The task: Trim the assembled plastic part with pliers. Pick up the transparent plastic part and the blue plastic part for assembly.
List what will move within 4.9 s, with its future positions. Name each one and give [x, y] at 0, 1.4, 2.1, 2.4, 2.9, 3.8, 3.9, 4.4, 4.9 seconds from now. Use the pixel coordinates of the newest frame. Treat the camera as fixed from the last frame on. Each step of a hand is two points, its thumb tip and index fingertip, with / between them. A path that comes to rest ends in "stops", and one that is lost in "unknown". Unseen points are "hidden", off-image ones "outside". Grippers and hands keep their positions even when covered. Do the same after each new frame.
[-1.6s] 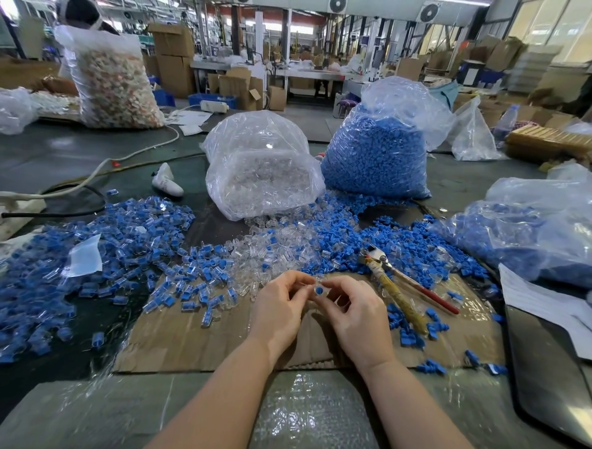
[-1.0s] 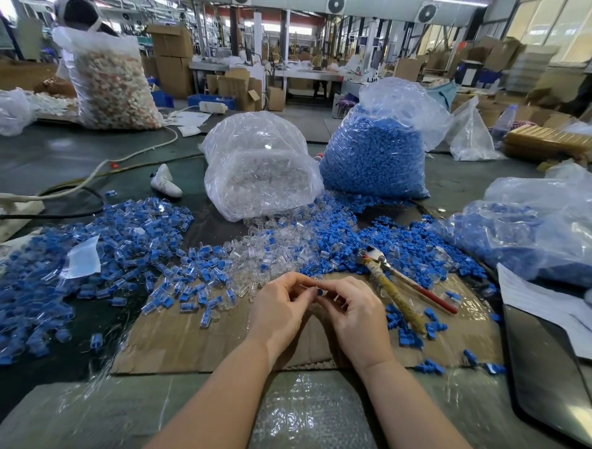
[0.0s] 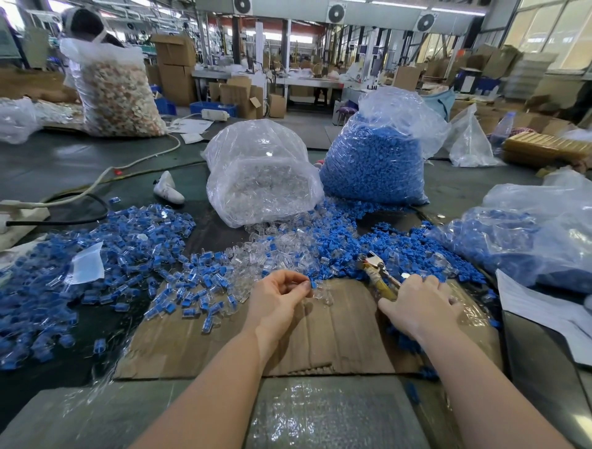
pliers with yellow and red handles: [385, 282] [338, 302] [369, 286] [383, 288] [384, 288] [397, 297] stops
blue and clear assembled plastic part: [312, 285] [300, 272] hidden hidden hidden hidden hidden hidden hidden
left hand: [309, 288]/[310, 283] [297, 268]/[298, 268] [255, 254]/[260, 252] [227, 263]/[232, 253] [322, 290]/[327, 270] [321, 296]/[324, 281] [320, 297]/[324, 282] [330, 301]/[330, 288] [327, 301]/[328, 288]
right hand: [379, 295]/[408, 289] [333, 311]/[335, 317] [363, 295]/[369, 279] [373, 292]/[392, 267] [369, 291]/[394, 269] [349, 273]/[337, 273] [350, 272]/[338, 275] [339, 270]/[337, 275] [330, 268]/[331, 268]

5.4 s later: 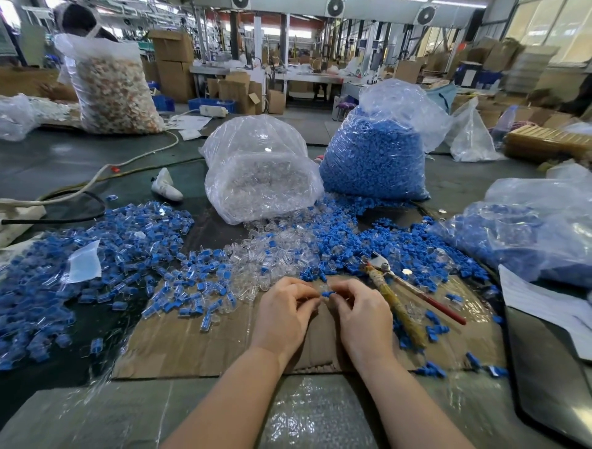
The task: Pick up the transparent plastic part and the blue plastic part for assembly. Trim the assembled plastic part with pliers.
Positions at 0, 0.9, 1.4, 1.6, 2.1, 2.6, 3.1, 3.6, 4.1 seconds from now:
pliers with yellow and red handles: [401, 297] [401, 297] [401, 297] [401, 297] [401, 297] [401, 297] [388, 286] [374, 281] [343, 300]
small blue plastic part: [326, 293] [319, 292] [318, 296] [319, 297] [317, 296] [317, 297] [312, 289] [304, 280] [301, 272]
small transparent plastic part: [318, 298] [306, 290] [313, 293] [316, 295] [313, 294] [314, 294] hidden hidden hidden
left hand: [319, 293]/[320, 284] [305, 290]/[311, 285] [312, 295]/[319, 288] [313, 295]/[320, 290] [312, 292]/[319, 285] [313, 295]/[319, 289] [308, 289]/[309, 285] [303, 281]/[303, 275] [297, 271]/[297, 268]
right hand: [334, 289]/[330, 283] [322, 294]/[325, 303] [320, 296]/[324, 307] [319, 295]/[322, 305] [313, 302]/[310, 284] [314, 302]/[310, 287] [379, 290]/[418, 273] [367, 287]/[386, 291] [338, 314]/[341, 312]

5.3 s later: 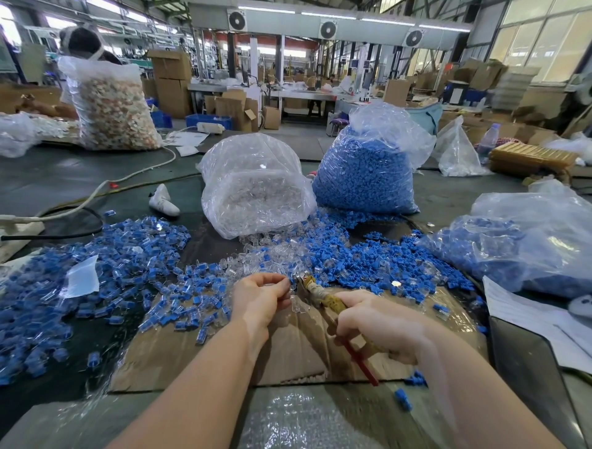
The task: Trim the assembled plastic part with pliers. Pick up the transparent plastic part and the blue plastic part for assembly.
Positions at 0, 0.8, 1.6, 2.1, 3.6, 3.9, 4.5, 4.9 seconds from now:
pliers with yellow and red handles: [333, 308] [329, 311] [360, 295] [368, 296] [373, 303] stops
left hand: [287, 283]/[286, 280] [285, 284]/[285, 279] [282, 288]/[290, 286] [223, 273]/[226, 268] [307, 298]/[305, 283] stops
right hand: [339, 333]/[321, 316] [330, 332]/[326, 331] [358, 300]/[364, 277] [356, 300]/[376, 273] [386, 278]/[374, 270] [388, 275]/[376, 269] [325, 272]/[315, 256] [320, 280]/[309, 274]

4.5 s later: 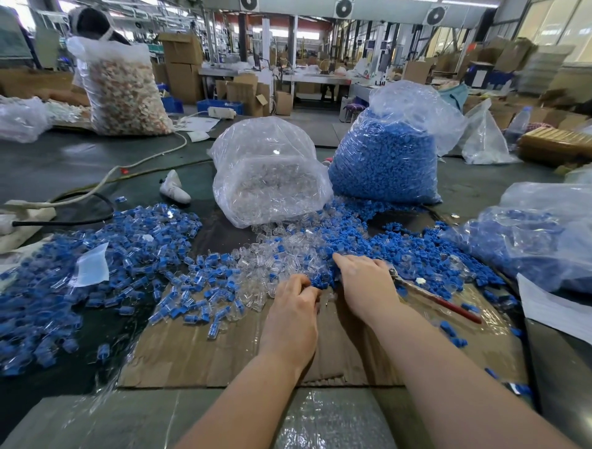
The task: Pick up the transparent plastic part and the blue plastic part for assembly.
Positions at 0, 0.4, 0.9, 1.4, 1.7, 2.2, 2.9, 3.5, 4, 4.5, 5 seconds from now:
left hand: [319, 292]/[320, 278] [320, 293]/[319, 280] [320, 298]/[317, 284] [321, 297]/[321, 289] [318, 295]/[319, 289] [316, 295]/[323, 287] [314, 294]/[324, 290] stops
right hand: [344, 265]/[332, 248] [338, 273]/[326, 267] [350, 295]/[335, 268] [329, 293]/[331, 301] [333, 289]/[323, 278] [337, 296]/[335, 298] [327, 297]/[331, 305] [328, 303]/[324, 289] [321, 305]/[318, 292] stops

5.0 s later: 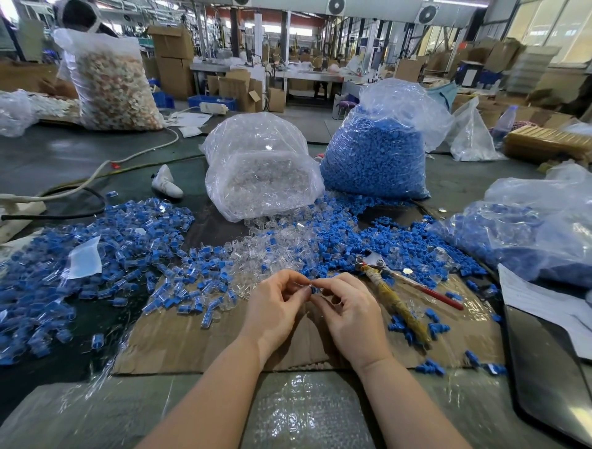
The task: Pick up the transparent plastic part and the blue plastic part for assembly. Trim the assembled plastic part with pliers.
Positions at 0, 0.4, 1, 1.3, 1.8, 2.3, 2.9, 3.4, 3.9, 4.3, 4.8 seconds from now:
pliers with yellow and red handles: [396, 295] [380, 277] [380, 264] [346, 277] [340, 289] [343, 288] [347, 288] [386, 281] [376, 278] [401, 296] [401, 296]
small blue plastic part: [314, 290] [309, 286] [304, 269] [302, 261] [298, 261] [300, 261] [296, 259] hidden hidden hidden hidden
small blue plastic part: hidden hidden hidden hidden hidden hidden hidden hidden [339, 289] [339, 289] [326, 288]
small transparent plastic part: hidden [328, 311] [328, 311] [328, 311] [328, 311] [328, 311] [328, 311] [328, 311] [330, 310] [315, 294] [306, 286]
left hand: [308, 289]/[312, 283] [307, 287]/[310, 282] [300, 267]/[302, 263] [300, 258]/[300, 253] [292, 261]/[295, 257] [295, 260]/[296, 256] [290, 260]/[292, 255] [214, 255]/[220, 248] [340, 314]/[339, 294] [319, 292]/[320, 282] [304, 284]/[312, 279]
right hand: [313, 295]/[310, 283] [372, 278]/[408, 263] [373, 268]/[397, 270] [335, 272]/[342, 291] [341, 309]/[329, 303] [342, 309]/[329, 303] [340, 312]/[330, 301] [370, 284]/[390, 264] [362, 281]/[374, 253] [344, 276]/[339, 276] [326, 282]/[329, 289]

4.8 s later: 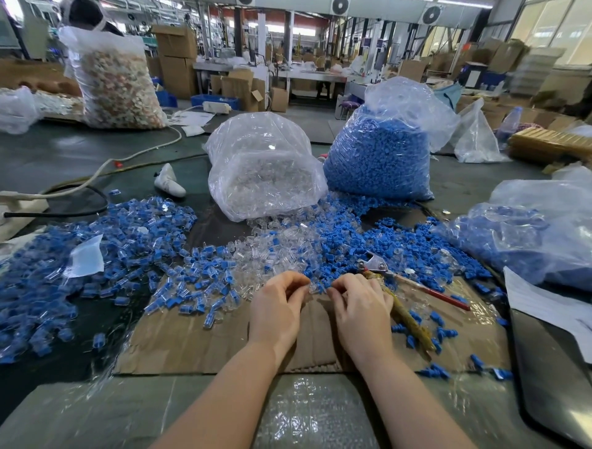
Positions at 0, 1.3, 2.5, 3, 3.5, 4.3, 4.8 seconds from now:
pliers with yellow and red handles: [402, 298] [402, 298] [389, 286] [357, 275] [340, 298] [342, 300] [375, 282]
small blue plastic part: [329, 290] [316, 291] [313, 290] [302, 274] [296, 268] [299, 268] hidden
left hand: [307, 285]/[315, 281] [308, 290]/[316, 284] [311, 291]/[314, 287] [299, 276]/[299, 271] [292, 270]/[291, 266] [293, 268]/[292, 264] [239, 252]/[243, 246]
right hand: [330, 283]/[332, 290] [313, 299]/[314, 285] [378, 289]/[415, 264] [350, 271]/[359, 297] [344, 325]/[335, 317] [343, 316]/[337, 315] [370, 290]/[382, 261]

